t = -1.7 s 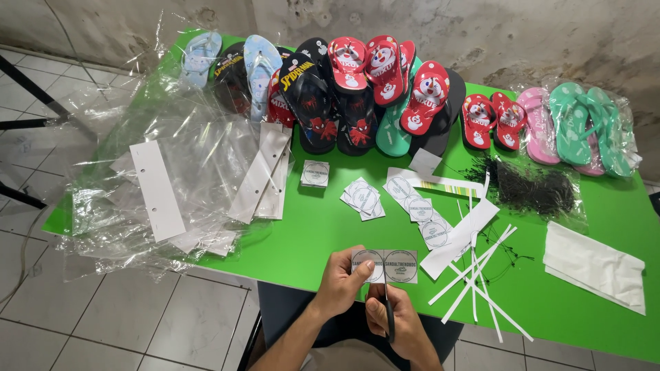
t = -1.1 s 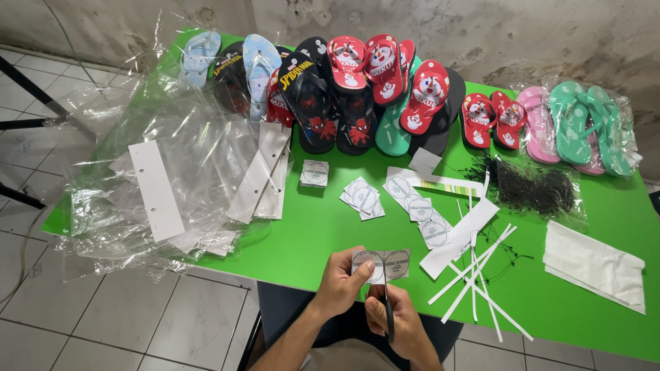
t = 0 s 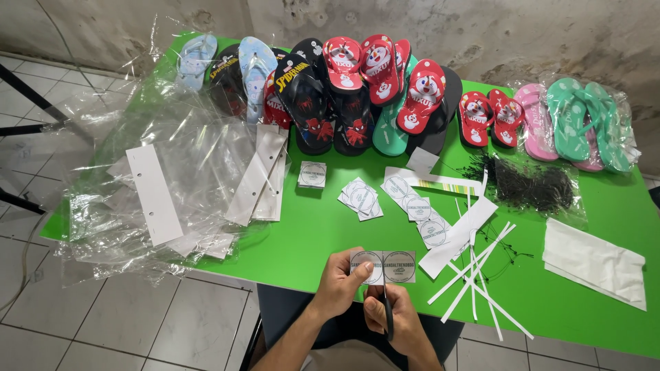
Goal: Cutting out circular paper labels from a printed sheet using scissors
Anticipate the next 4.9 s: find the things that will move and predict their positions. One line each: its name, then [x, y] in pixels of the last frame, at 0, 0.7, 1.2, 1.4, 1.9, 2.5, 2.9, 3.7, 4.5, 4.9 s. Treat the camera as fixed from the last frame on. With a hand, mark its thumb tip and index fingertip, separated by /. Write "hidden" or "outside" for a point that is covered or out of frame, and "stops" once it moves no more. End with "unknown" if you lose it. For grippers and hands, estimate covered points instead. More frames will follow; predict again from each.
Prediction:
black-handled scissors: [388, 307] [387, 306] [385, 303] [384, 303] [383, 301] [384, 301] [384, 299] [388, 296] [418, 295] [424, 292]
square paper label with round logo: [366, 267] [366, 267] [366, 267] [364, 267] [363, 265] [363, 266] [365, 266] [366, 264] [393, 239] [393, 239]
square paper label with round logo: [399, 267] [399, 268] [398, 266] [398, 264] [396, 262] [397, 264] [397, 263] [451, 228] stops
left hand: [371, 262]/[365, 277] [371, 263]/[365, 278] [371, 262]/[364, 278] [370, 262]/[364, 277] [366, 260]/[359, 275] [367, 262]/[362, 276] [369, 262]/[363, 276] [371, 260]/[366, 275] [392, 242]/[378, 228] [410, 195]/[416, 171]
right hand: [365, 299]/[373, 312] [364, 298]/[372, 311] [362, 296]/[375, 312] [361, 297]/[375, 310] [361, 294]/[370, 310] [360, 295]/[369, 309] [361, 293]/[369, 306] [367, 288]/[372, 301] [392, 288]/[396, 294] [398, 285]/[402, 290]

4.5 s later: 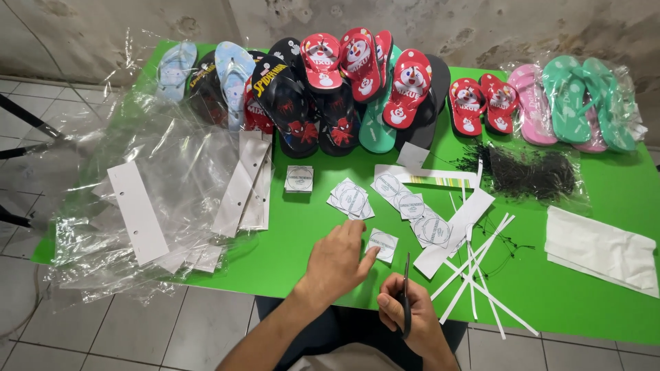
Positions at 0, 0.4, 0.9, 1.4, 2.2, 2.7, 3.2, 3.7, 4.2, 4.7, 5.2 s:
black-handled scissors: [405, 301] [411, 297] [411, 300] [409, 302] [416, 296] [409, 296] [406, 296] [396, 304] [413, 308] [393, 320] [375, 318]
square paper label with round logo: [435, 231] [435, 231] [435, 231] [418, 232] [398, 237] stops
printed strip of round labels: [406, 204] [406, 204] [402, 209] [397, 205] [344, 214] [325, 258] [317, 241] [305, 269] [324, 269] [327, 263] [332, 261]
wide blank white paper strip: [455, 233] [455, 233] [455, 233] [433, 233] [426, 237] stops
left hand: [377, 249]/[363, 235] [393, 200]/[398, 176] [396, 207]/[397, 179] [390, 171]/[385, 170] [330, 204]/[321, 202] [300, 241]/[293, 238] [259, 254]/[283, 255] [349, 263]/[353, 268] [353, 263]/[358, 278] [354, 262]/[360, 285] [358, 264]/[359, 288]
right hand: [379, 295]/[383, 301] [384, 292]/[389, 297] [383, 297]/[390, 303] [382, 300]/[388, 304] [399, 292]/[389, 280] [395, 289]/[377, 255] [397, 287]/[379, 251] [375, 297]/[361, 267] [393, 296]/[384, 266] [365, 315]/[364, 311] [352, 321]/[358, 310]

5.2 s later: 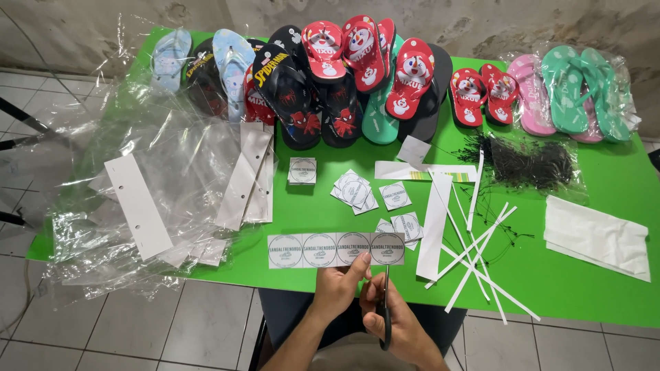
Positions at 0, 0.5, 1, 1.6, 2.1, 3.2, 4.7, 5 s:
printed strip of round labels: [336, 249] [344, 247] [348, 260] stops
left hand: [367, 256]/[369, 280] [370, 252]/[373, 280] [376, 272]/[376, 299] [374, 263]/[361, 291] [372, 264]/[380, 282] [372, 263]/[361, 293] [372, 266]/[374, 295] [373, 265]/[370, 295]
right hand: [365, 315]/[369, 302] [368, 317]/[374, 320] [374, 308]/[378, 310] [368, 312]/[380, 315] [370, 311]/[378, 316] [369, 311]/[375, 315] stops

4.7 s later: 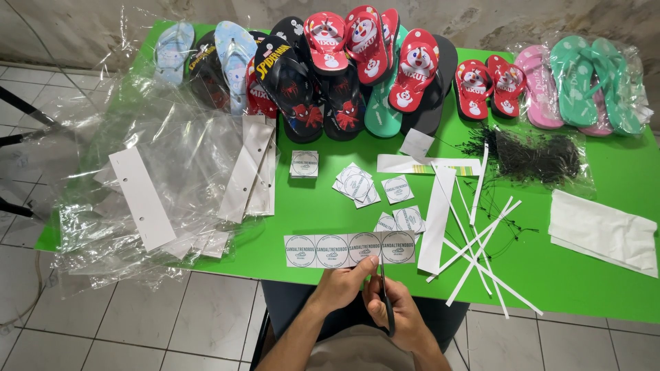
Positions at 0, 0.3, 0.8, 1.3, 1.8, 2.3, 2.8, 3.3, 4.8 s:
left hand: [375, 259]/[376, 289] [375, 258]/[372, 288] [374, 259]/[357, 285] [373, 259]/[357, 288] [375, 260]/[363, 289] [374, 261]/[364, 289] [373, 261]/[350, 288] [373, 261]/[361, 289] [372, 262]/[363, 287]

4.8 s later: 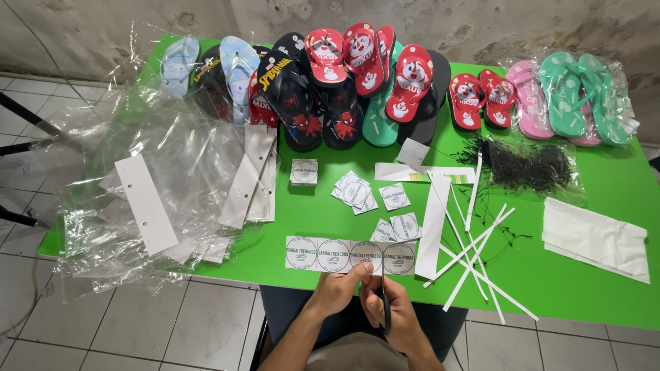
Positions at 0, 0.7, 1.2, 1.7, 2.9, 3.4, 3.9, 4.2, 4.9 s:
black-handled scissors: [386, 302] [387, 302] [389, 302] [388, 300] [388, 299] [389, 297] [388, 293] [392, 285] [411, 285]
square paper label with round logo: hidden hidden hidden hidden hidden hidden [413, 234] [445, 230] [445, 230]
right hand: [369, 298]/[370, 305] [371, 298]/[369, 306] [373, 297]/[373, 307] [372, 295]/[372, 303] [372, 291]/[371, 300] [372, 291]/[369, 297] [373, 289]/[367, 296] [380, 280]/[378, 292] [391, 276]/[399, 280]

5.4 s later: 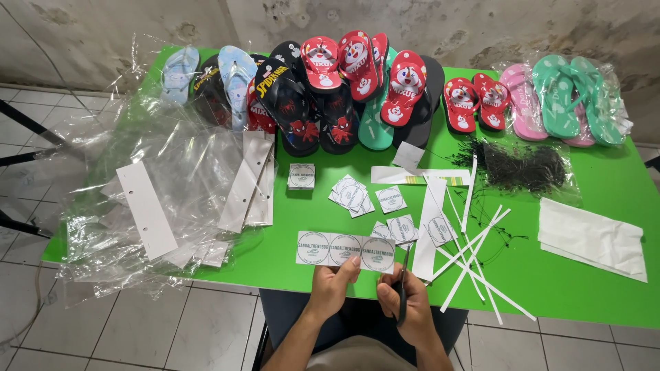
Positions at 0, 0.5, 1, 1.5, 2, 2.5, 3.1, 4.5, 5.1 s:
black-handled scissors: [400, 291] [375, 307] stops
left hand: [356, 258]/[352, 280] [354, 255]/[352, 278] [366, 264]/[356, 293] [357, 260]/[368, 271] [362, 261]/[357, 285] [361, 261]/[369, 274] [362, 261]/[369, 272] [363, 264]/[362, 282] [365, 266]/[367, 294]
right hand: [381, 285]/[386, 292] [354, 308]/[369, 313] stops

